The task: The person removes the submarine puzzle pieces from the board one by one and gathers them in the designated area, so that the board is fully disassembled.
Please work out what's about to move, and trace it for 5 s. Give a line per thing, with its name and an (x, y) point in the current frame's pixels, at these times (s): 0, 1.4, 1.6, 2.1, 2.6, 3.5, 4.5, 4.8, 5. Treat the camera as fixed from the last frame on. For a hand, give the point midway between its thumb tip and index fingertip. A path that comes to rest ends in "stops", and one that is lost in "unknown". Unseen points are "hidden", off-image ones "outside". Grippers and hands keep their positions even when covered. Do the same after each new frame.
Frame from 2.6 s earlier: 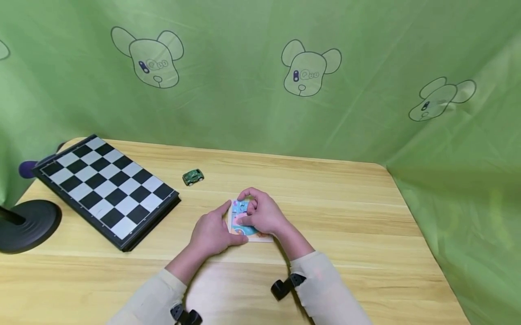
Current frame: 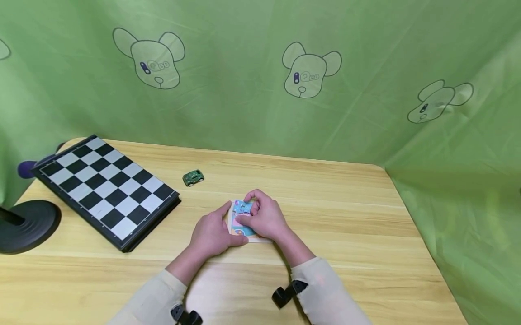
blue and pink corner puzzle piece: (239, 206) (237, 207) (237, 207) (237, 206) (247, 203) (283, 203) (285, 207) stops
right hand: (254, 210) (254, 208) (253, 209) (254, 207) (263, 205) (299, 205) stops

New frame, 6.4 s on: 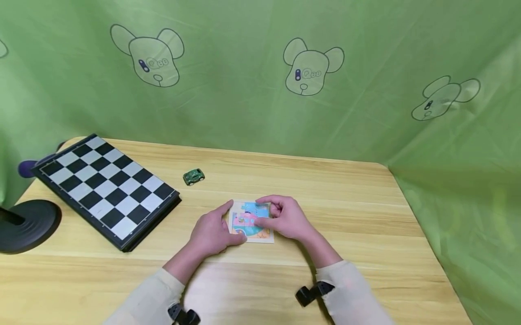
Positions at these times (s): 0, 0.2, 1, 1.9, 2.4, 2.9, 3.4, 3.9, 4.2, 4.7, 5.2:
blue edge puzzle piece: (250, 208) (250, 208) (250, 209) (250, 207) (250, 208) (249, 209) (248, 210) (253, 211) (261, 210) (282, 209) (297, 209)
right hand: (267, 212) (262, 213) (257, 214) (257, 213) (259, 211) (263, 210) (265, 212) (270, 214) (278, 213) (296, 211) (312, 211)

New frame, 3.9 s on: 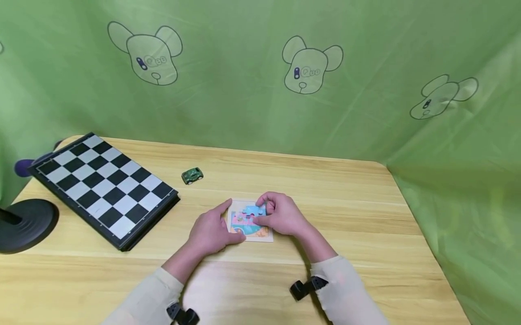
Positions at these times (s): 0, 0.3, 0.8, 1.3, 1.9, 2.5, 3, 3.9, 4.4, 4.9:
blue edge puzzle piece: (252, 210) (260, 209) (281, 207) (296, 207) (302, 205) stops
right hand: (269, 213) (277, 212) (295, 210) (311, 210) (317, 208) (317, 208) (317, 207) (294, 209) (271, 216) (269, 215)

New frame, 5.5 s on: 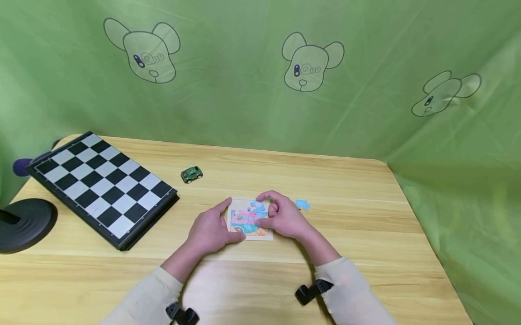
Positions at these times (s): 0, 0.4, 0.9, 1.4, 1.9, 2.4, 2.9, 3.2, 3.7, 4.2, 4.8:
light blue corner puzzle piece: (261, 209) (260, 211) (258, 212) (260, 214) (282, 220) (306, 222) (321, 215) (320, 210) stops
right hand: (269, 212) (270, 213) (271, 214) (274, 216) (296, 223) (318, 225) (332, 217) (332, 212) (332, 209) (332, 209) (319, 209)

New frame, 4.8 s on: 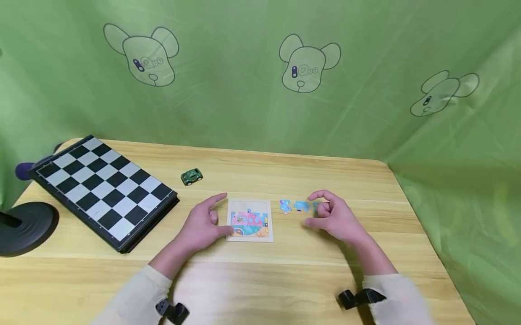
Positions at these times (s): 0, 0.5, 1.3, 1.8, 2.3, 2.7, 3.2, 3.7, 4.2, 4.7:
right hand: (318, 210) (286, 216) (255, 218) stops

